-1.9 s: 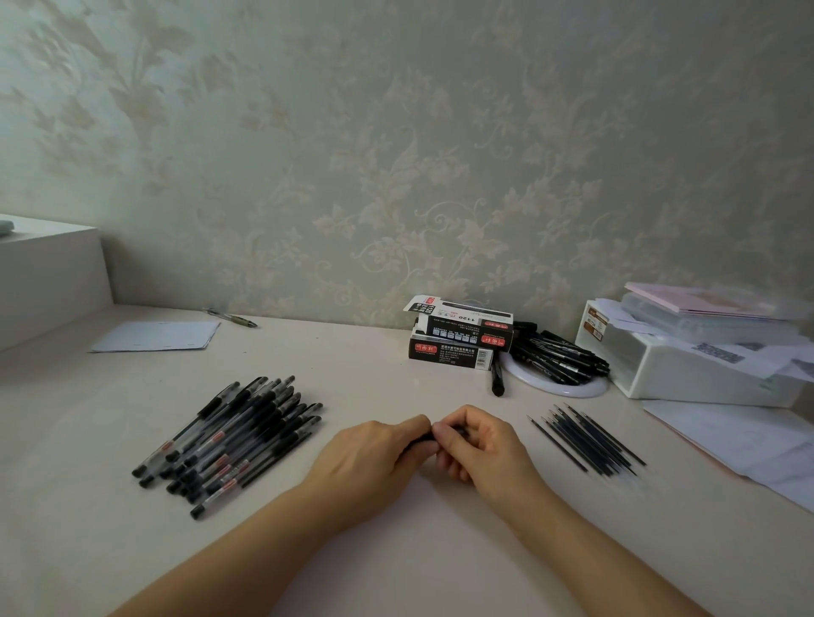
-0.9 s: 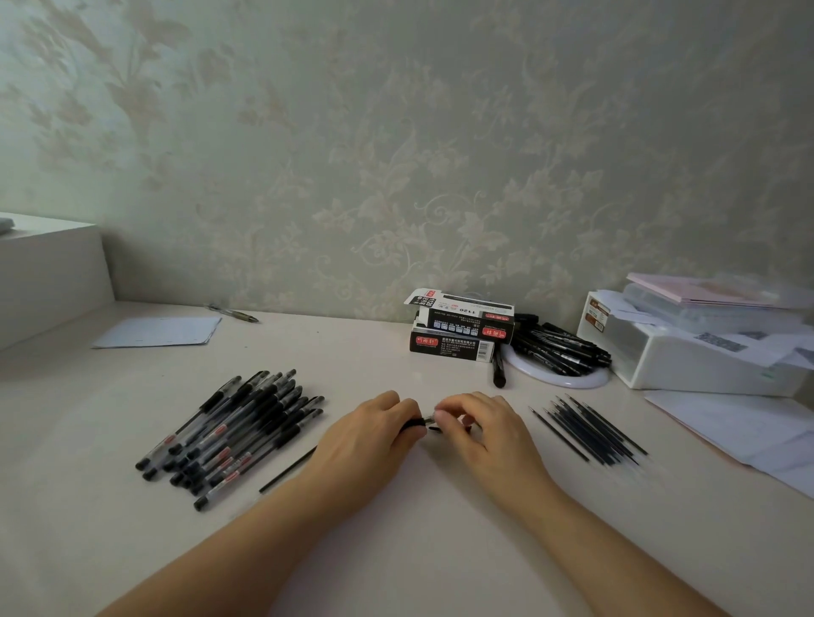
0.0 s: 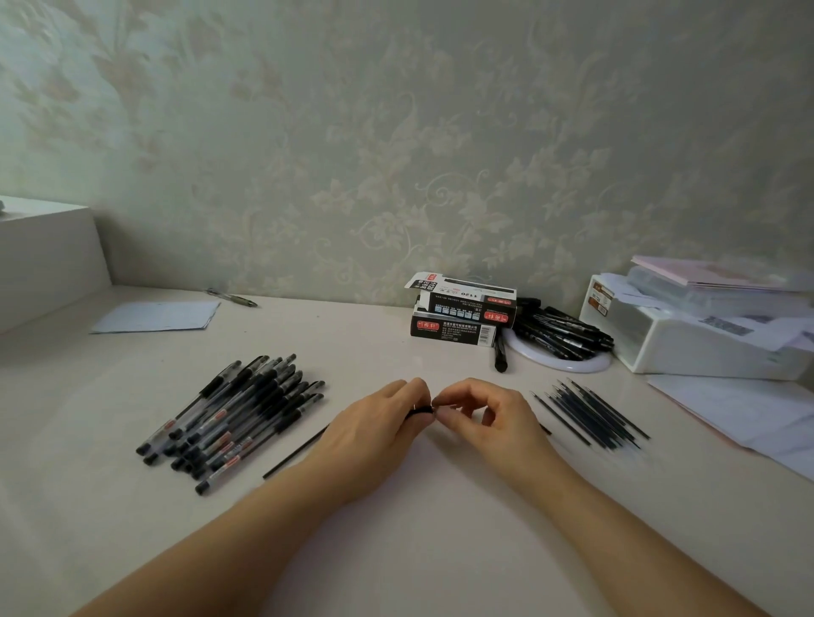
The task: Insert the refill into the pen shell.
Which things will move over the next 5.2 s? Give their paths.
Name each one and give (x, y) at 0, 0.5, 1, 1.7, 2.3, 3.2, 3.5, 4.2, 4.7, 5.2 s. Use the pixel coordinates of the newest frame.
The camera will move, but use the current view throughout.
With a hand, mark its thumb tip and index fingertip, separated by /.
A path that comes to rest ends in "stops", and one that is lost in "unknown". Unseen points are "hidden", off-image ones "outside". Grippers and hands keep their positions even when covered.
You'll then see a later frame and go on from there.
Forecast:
clear pen barrel with black grip: (413, 411) (413, 409) (411, 404) (404, 405) (406, 399) (332, 407) (349, 407) (398, 436) (414, 398) (410, 403)
small metal pen tip cone: (436, 408) (436, 409) (451, 394) (446, 410) (441, 423) stops
thin black ink refill: (295, 452) (295, 452) (295, 452) (295, 452) (295, 452) (288, 476) (328, 456) (433, 403) (479, 376) (479, 378)
thin black ink refill: hidden hidden (435, 395) (432, 398) (440, 389) (518, 407) (525, 412) (552, 430) stops
left hand: (433, 412)/(422, 414) (429, 407)/(425, 416) (431, 404)/(429, 403) (423, 402)/(424, 400) (426, 396)/(431, 398) (346, 426)/(323, 416) (352, 401)/(336, 406) (421, 376)/(428, 381) (424, 393)/(434, 394) (424, 399)/(434, 399)
right hand: (436, 413)/(433, 408) (437, 413)/(437, 403) (450, 396)/(450, 391) (442, 428)/(424, 418) (458, 383)/(457, 385) (491, 396)/(492, 384) (494, 380)/(489, 371) (430, 404)/(431, 399) (487, 371)/(486, 372) (486, 373)/(488, 372)

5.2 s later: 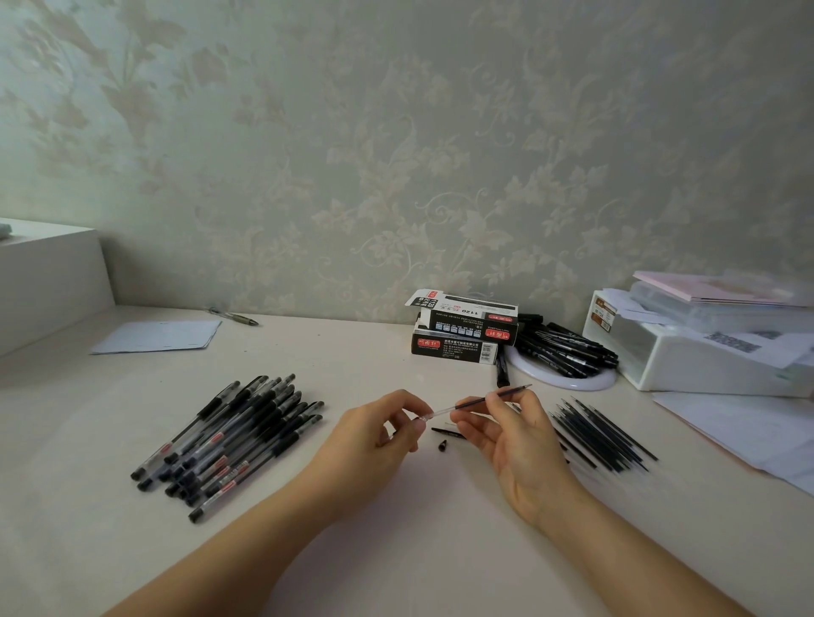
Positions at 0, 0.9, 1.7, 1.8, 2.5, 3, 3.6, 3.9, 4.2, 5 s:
clear pen barrel with black grip: (410, 424) (404, 421) (391, 441) (396, 441) (409, 441) (409, 438) (409, 438) (412, 440) (401, 430) (400, 437)
small metal pen tip cone: (443, 445) (443, 445) (438, 432) (437, 430) (438, 436) (435, 434) (439, 433) (439, 436) (434, 421) (431, 433)
thin black ink refill: (477, 401) (425, 407) hidden hidden hidden hidden hidden hidden hidden hidden
left hand: (423, 420)/(434, 420) (422, 417)/(433, 408) (416, 433)/(426, 427) (421, 438)/(433, 430) (427, 443)/(440, 440) (429, 441)/(440, 437) (432, 440)/(438, 436) (432, 441)/(439, 441) (419, 430)/(423, 429) (417, 437)/(425, 436)
right hand: (487, 392)/(488, 391) (443, 403)/(450, 386) (447, 428)/(446, 428) (442, 430)/(442, 430) (435, 422)/(438, 444) (435, 425)/(438, 435) (439, 415)/(449, 451) (438, 423)/(448, 451) (452, 408)/(451, 413) (442, 434)/(437, 427)

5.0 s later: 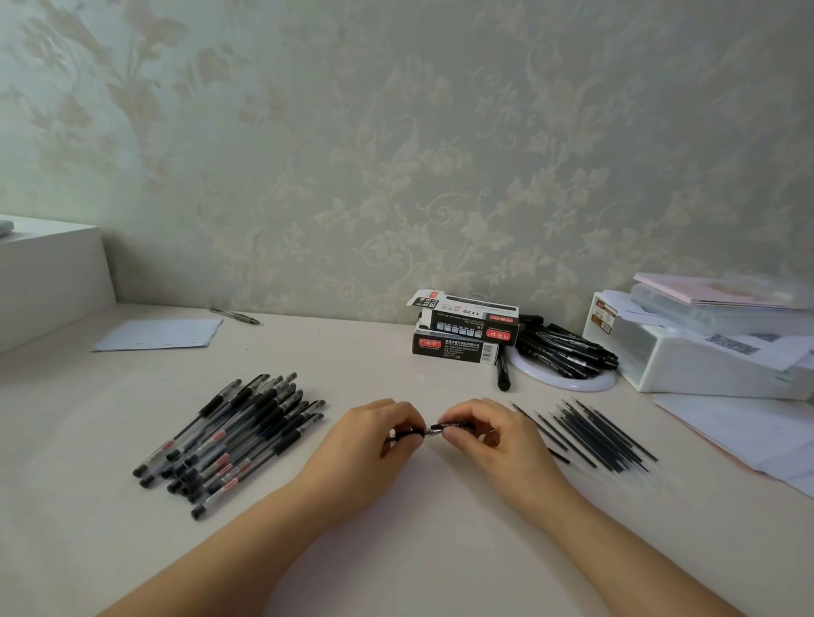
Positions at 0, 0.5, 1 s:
clear pen cap with black clip: (455, 427) (442, 438) (450, 440)
left hand: (419, 435)/(427, 434) (427, 442)/(423, 436) (429, 453)/(431, 446)
right hand: (443, 433)/(439, 426) (433, 438)/(438, 438) (431, 447)/(435, 442)

